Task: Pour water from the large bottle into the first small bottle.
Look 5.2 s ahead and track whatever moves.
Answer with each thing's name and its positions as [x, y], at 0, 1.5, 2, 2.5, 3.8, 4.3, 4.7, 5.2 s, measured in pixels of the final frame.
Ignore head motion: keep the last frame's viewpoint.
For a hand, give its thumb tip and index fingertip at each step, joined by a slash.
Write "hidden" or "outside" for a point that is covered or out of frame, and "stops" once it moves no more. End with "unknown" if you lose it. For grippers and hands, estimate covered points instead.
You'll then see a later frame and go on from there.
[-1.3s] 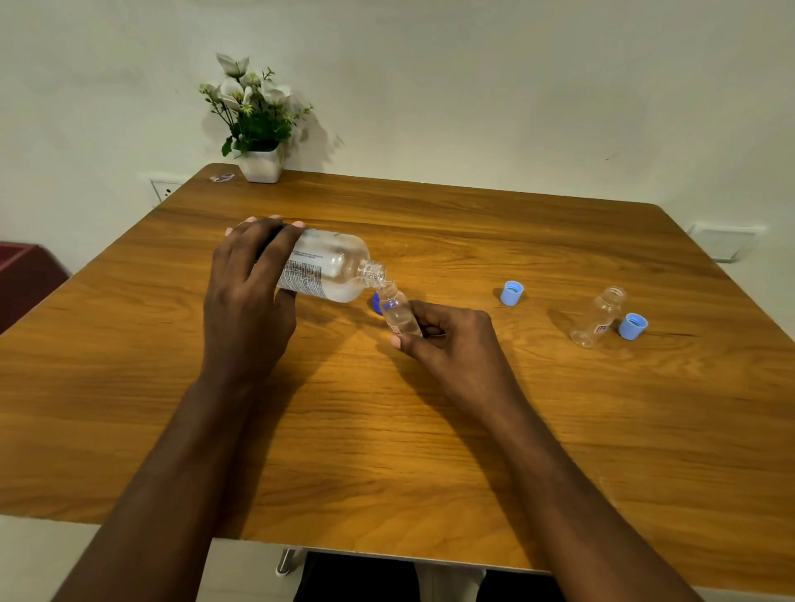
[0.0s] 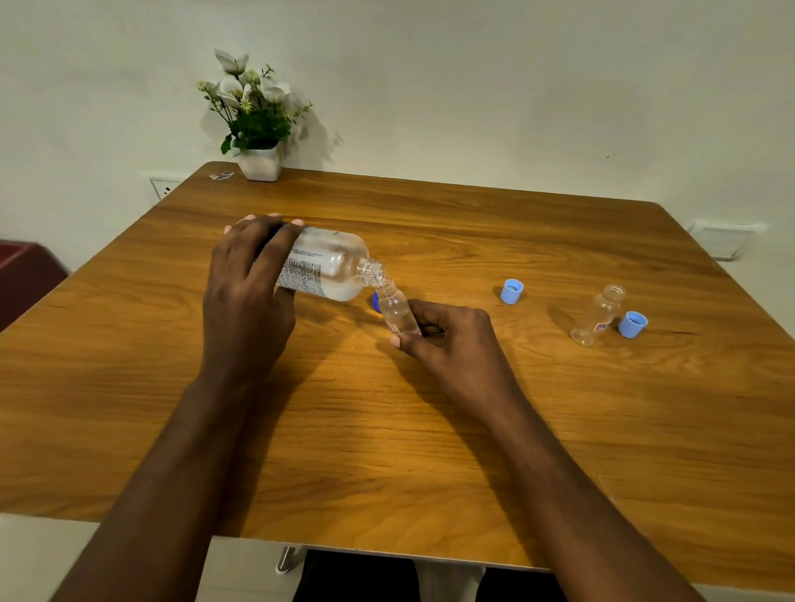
small clear bottle: [399, 312] [398, 312] [398, 312] [401, 304] [426, 284] [426, 264] stops
left hand: [273, 278]/[285, 220] [271, 276]/[284, 220] [277, 277]/[286, 219] [314, 295]/[301, 229] [343, 292]/[267, 229] [407, 318]/[412, 286] [411, 311]/[414, 282] [407, 315]/[409, 290]
right hand: [395, 333]/[403, 321] [393, 335]/[400, 319] [393, 336]/[394, 319] [395, 329]/[392, 311] [415, 303]/[424, 285] [415, 279]/[421, 269] [413, 278]/[422, 272] [411, 288]/[431, 268]

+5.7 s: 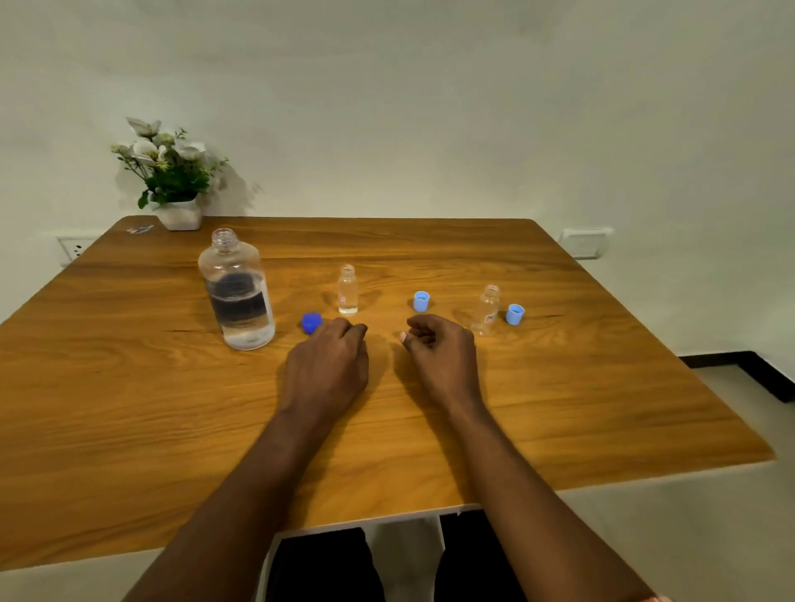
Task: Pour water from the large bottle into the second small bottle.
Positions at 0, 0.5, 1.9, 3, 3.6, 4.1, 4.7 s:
small clear bottle: [486, 310] [488, 313] [310, 326] [306, 318] [303, 313] [302, 317] [297, 320]
left hand: [363, 344]/[361, 324] [462, 341]/[458, 328] [290, 352]/[286, 335] [275, 317]/[230, 271] [249, 314]/[221, 269] [226, 320]/[212, 266] [201, 307]/[196, 260]
right hand: [402, 334]/[407, 319] [482, 331]/[505, 310] [304, 343]/[308, 323] [299, 339]/[303, 328] [299, 334]/[304, 334] [298, 338]/[305, 336] [296, 343]/[301, 341]

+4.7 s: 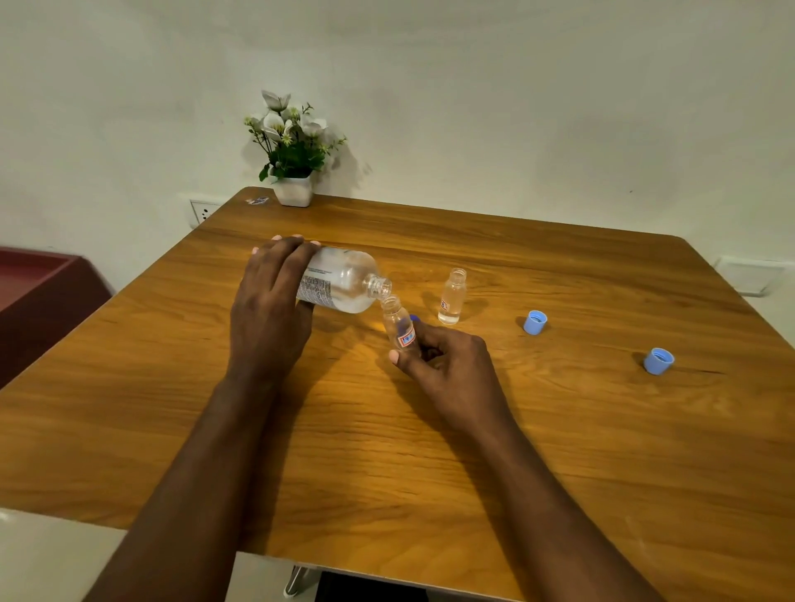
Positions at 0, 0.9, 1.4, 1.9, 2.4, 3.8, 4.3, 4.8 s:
left hand: [303, 292]/[306, 243] [295, 283]/[302, 239] [297, 283]/[302, 239] [295, 282]/[300, 239] stops

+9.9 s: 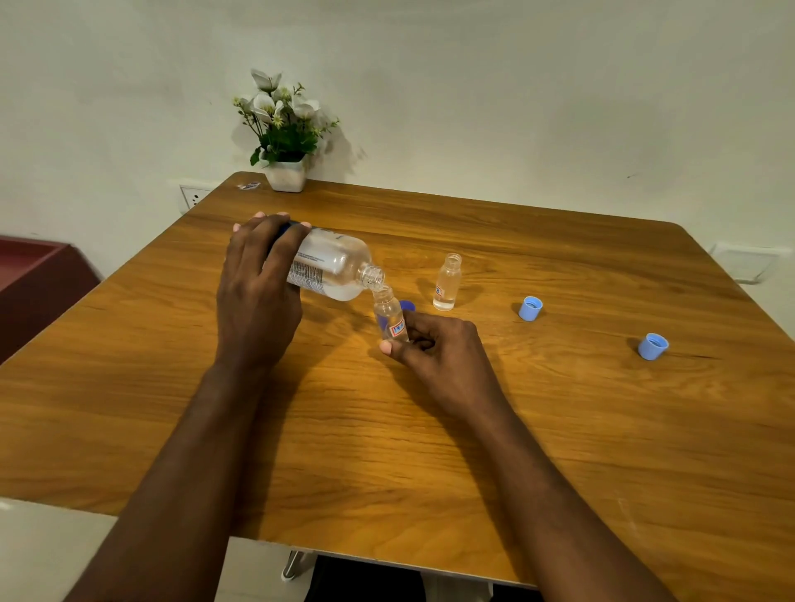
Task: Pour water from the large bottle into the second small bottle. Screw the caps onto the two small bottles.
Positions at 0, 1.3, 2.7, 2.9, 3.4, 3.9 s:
small clear bottle: [390, 315] [392, 316] [406, 311] [411, 313] [479, 330] [517, 309]
left hand: [284, 267]/[293, 223] [287, 268]/[295, 224] [357, 301]/[265, 233] [347, 316]/[292, 260] [454, 359]/[456, 328] [483, 332]/[474, 309]
right hand: [383, 341]/[384, 331] [385, 340]/[386, 330] [390, 330]/[398, 310] [394, 334]/[400, 313] [467, 351]/[470, 322] [500, 326]/[510, 312]

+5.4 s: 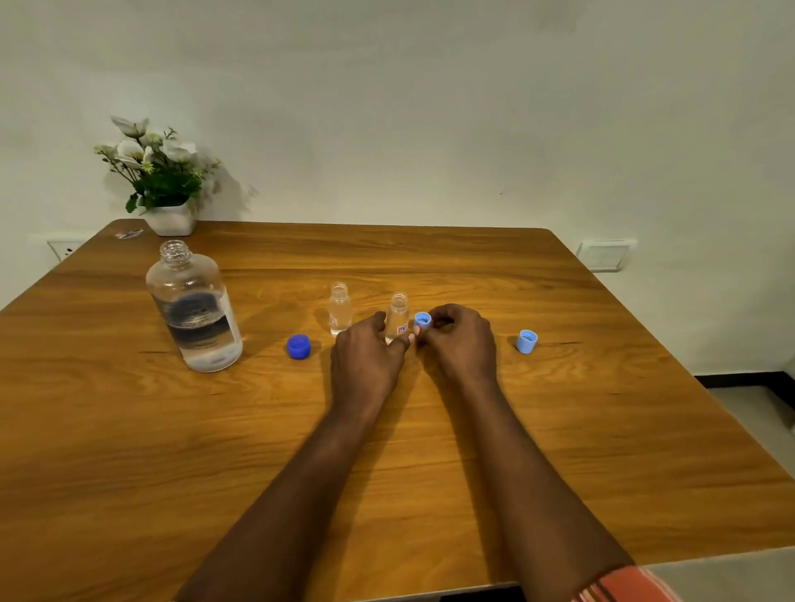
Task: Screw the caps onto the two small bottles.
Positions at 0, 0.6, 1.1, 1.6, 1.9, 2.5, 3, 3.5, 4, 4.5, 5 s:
small clear bottle: [396, 319] [397, 316] [404, 319] [408, 321] [410, 323] [413, 325] [411, 325] [413, 326] [411, 323] [414, 323] [426, 303]
light blue cap: [422, 320] [421, 285] [421, 296] [425, 296] [426, 301] [428, 300] [427, 302] [430, 301] [422, 299] [422, 300] [432, 276]
left hand: [413, 325]/[386, 310] [409, 321]/[404, 315] [413, 328]/[409, 307] [418, 331]/[413, 320] [420, 333]/[415, 322] [422, 334]/[418, 318] [424, 335]/[417, 314] [425, 336]/[421, 324] [423, 327]/[414, 310] [416, 335]/[416, 323] [422, 336]/[404, 307]
right hand: [416, 326]/[430, 312] [422, 292]/[413, 267] [434, 298]/[415, 277] [429, 276]/[430, 265] [427, 287]/[428, 289] [428, 277]/[434, 280] [431, 288]/[429, 277] [435, 302]/[423, 282] [421, 300]/[417, 276] [410, 329]/[412, 324] [421, 298]/[426, 299]

